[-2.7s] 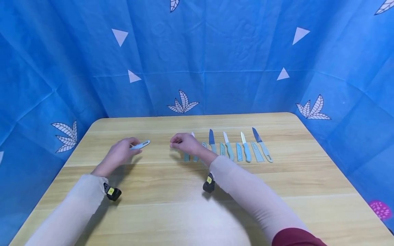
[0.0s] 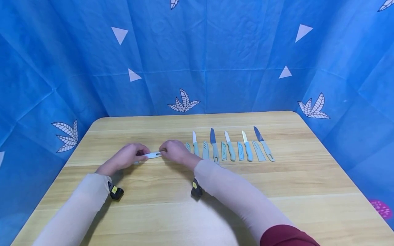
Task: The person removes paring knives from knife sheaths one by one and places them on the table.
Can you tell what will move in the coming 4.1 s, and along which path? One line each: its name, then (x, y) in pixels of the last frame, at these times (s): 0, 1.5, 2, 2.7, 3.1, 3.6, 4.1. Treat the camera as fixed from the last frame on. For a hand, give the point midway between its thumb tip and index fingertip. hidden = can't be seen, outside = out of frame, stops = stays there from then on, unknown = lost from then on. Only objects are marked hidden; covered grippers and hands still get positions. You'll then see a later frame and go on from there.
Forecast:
paring knife with light blue handle: (147, 156) (155, 152) (158, 148) (165, 150) (166, 150) (167, 147) (171, 146)
light blue knife sheath: (137, 161) (145, 157) (148, 152) (152, 152) (152, 150) (151, 145) (154, 143)
left hand: (146, 157) (152, 154) (148, 150) (154, 150) (152, 144) (148, 140) (149, 139)
right hand: (157, 152) (158, 152) (165, 149) (166, 151) (166, 152) (166, 150) (169, 150)

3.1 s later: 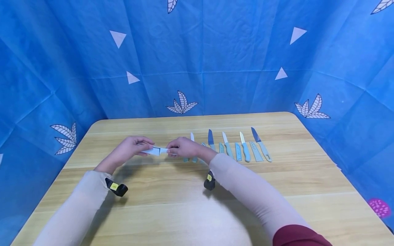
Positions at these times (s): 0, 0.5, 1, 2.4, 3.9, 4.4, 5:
paring knife with light blue handle: (164, 151) (165, 147) (169, 147) (185, 153) (200, 163) (203, 166) (204, 168)
light blue knife sheath: (150, 151) (150, 145) (152, 143) (171, 150) (186, 160) (189, 163) (189, 165)
left hand: (150, 145) (146, 141) (147, 140) (161, 141) (178, 153) (180, 156) (181, 157)
right hand: (164, 153) (165, 151) (167, 151) (184, 155) (198, 165) (201, 168) (202, 170)

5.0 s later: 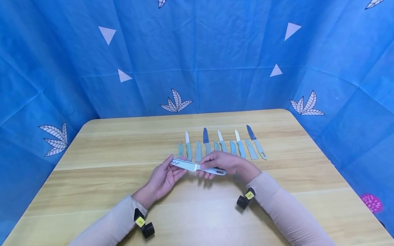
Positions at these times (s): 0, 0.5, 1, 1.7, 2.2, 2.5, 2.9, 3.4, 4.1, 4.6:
paring knife with light blue handle: (199, 167) (200, 168) (201, 168) (202, 167) (203, 167) (204, 166) (205, 166) (207, 166) (210, 164) (211, 162)
light blue knife sheath: (183, 165) (184, 165) (183, 165) (182, 164) (182, 164) (181, 163) (180, 162) (179, 162) (178, 160) (176, 158)
left hand: (175, 157) (174, 158) (174, 157) (174, 157) (173, 156) (173, 156) (172, 156) (171, 155) (169, 154) (167, 151)
right hand: (196, 169) (197, 170) (198, 170) (200, 170) (202, 169) (203, 169) (204, 169) (206, 168) (210, 166) (211, 164)

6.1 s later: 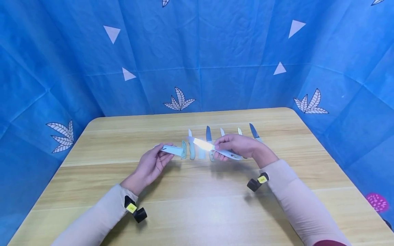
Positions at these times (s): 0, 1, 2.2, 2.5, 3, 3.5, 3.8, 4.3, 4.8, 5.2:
paring knife with light blue handle: (215, 148) (196, 137) (186, 136) (185, 137) (182, 138) (180, 140) (178, 140) (177, 142) stops
light blue knife sheath: (172, 150) (165, 144) (166, 142) (166, 143) (165, 142) (165, 144) (165, 145) (165, 146) (165, 148) (164, 149)
left hand: (163, 144) (158, 139) (161, 136) (161, 136) (160, 135) (161, 136) (162, 137) (162, 139) (163, 142) (164, 143)
right hand: (212, 150) (194, 140) (183, 137) (181, 139) (179, 139) (176, 141) (173, 142) (172, 144) stops

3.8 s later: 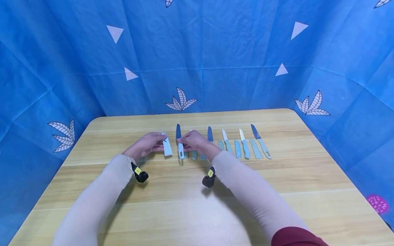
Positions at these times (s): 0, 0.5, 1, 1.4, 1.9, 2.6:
left hand: (163, 137) (164, 139) (165, 142) (165, 143) (164, 145) (160, 145)

